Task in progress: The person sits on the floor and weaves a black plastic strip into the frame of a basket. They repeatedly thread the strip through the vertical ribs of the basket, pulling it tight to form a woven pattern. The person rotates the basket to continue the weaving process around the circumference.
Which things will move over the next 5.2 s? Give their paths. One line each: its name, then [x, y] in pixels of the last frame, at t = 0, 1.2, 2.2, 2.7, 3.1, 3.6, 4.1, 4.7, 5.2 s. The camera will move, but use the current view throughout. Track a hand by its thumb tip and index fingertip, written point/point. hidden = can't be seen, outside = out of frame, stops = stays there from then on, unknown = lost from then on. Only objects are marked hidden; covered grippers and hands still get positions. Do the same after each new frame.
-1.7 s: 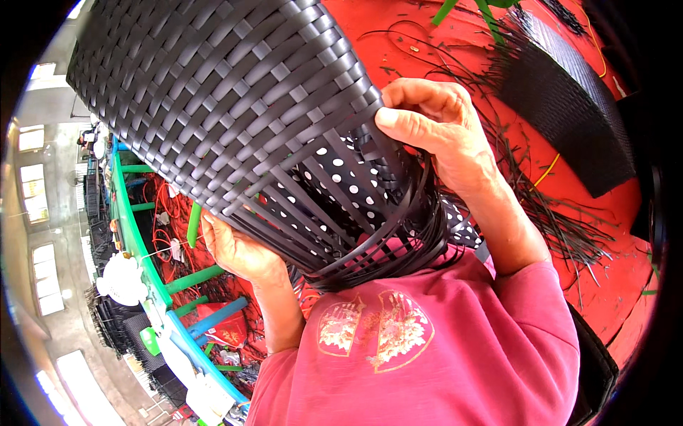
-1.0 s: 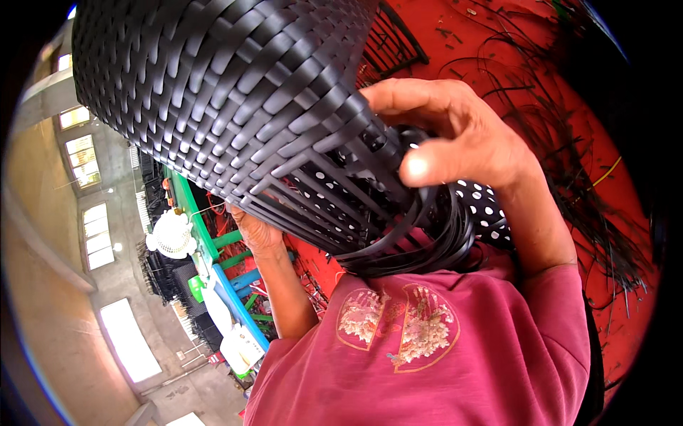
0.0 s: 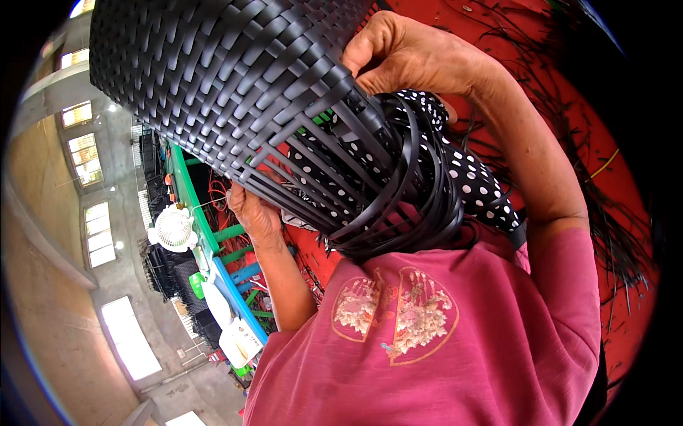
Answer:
black woven basket frame: [251, 96] [265, 93] [192, 110] stops
black plastic weaving strip: hidden [457, 128] [307, 218] [252, 258] [231, 241] [242, 226] [254, 209] [340, 175] [350, 196]
left hand: [251, 177]/[250, 164] [234, 199]/[216, 191] [309, 243]/[354, 248] [239, 269]/[273, 273] [245, 268]/[280, 272] [231, 268]/[262, 274] [238, 232]/[261, 244] [282, 223]/[289, 231] [303, 235]/[305, 237]
right hand: [349, 102]/[339, 100] [397, 82]/[359, 15] [307, 226]/[286, 199] [247, 251]/[238, 228] [167, 201]/[189, 171] [222, 281]/[198, 268] [219, 163]/[177, 148] [393, 120]/[370, 80] [428, 221]/[401, 153]

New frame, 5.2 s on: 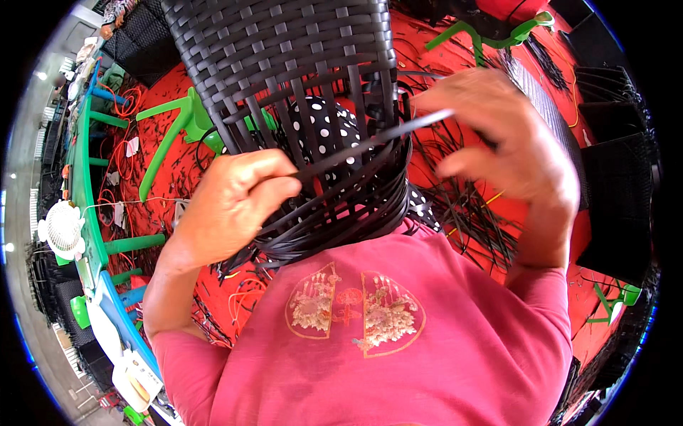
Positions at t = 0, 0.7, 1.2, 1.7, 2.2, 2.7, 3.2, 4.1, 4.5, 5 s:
black woven basket frame: [293, 59] [293, 59] [293, 59] [293, 59] [293, 59] [293, 59] [293, 59] [293, 59] [300, 11] [301, 11]
black plastic weaving strip: [363, 147] [353, 176] [561, 162] [601, 78] hidden [574, 46] [505, 73] [433, 108] [432, 99] [420, 90]
left hand: [297, 186]/[291, 193] [331, 183]/[312, 186] [148, 150]/[156, 130] unknown
right hand: [438, 163]/[430, 111] [385, 198]/[374, 164] unknown

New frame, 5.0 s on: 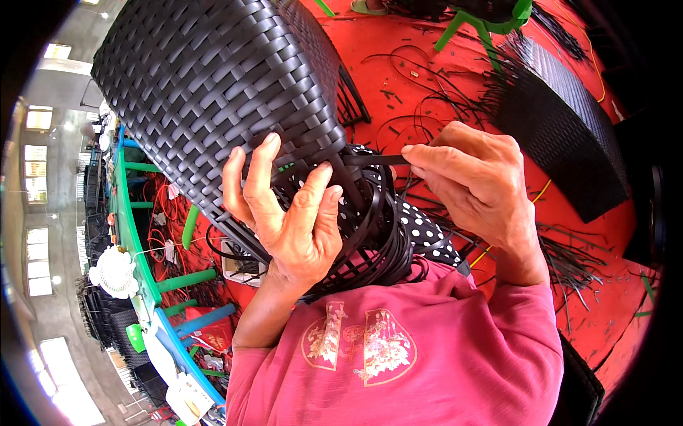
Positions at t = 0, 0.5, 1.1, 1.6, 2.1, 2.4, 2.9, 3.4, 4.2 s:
black woven basket frame: [240, 106] [238, 106] [241, 144] [241, 144] [241, 144] [241, 144] [250, 147] stops
black plastic weaving strip: [379, 160] [358, 153] [324, 264] [271, 186] [295, 197] [310, 204] [326, 196] [294, 207] [296, 221]
left hand: [337, 184]/[321, 166] [331, 171]/[314, 169] [325, 324]/[293, 288] [297, 273]/[249, 251] [248, 257]/[253, 231] [285, 222]/[281, 209] [302, 208]/[292, 191] [289, 222]/[278, 224] [273, 224]/[267, 206]
right hand: [424, 171]/[416, 152] [384, 149]/[376, 135] [339, 245]/[336, 228] [335, 215]/[316, 201] [299, 205]/[281, 188] [353, 208]/[334, 204] [375, 208]/[352, 201] [351, 224]/[319, 213] [316, 220]/[307, 227]

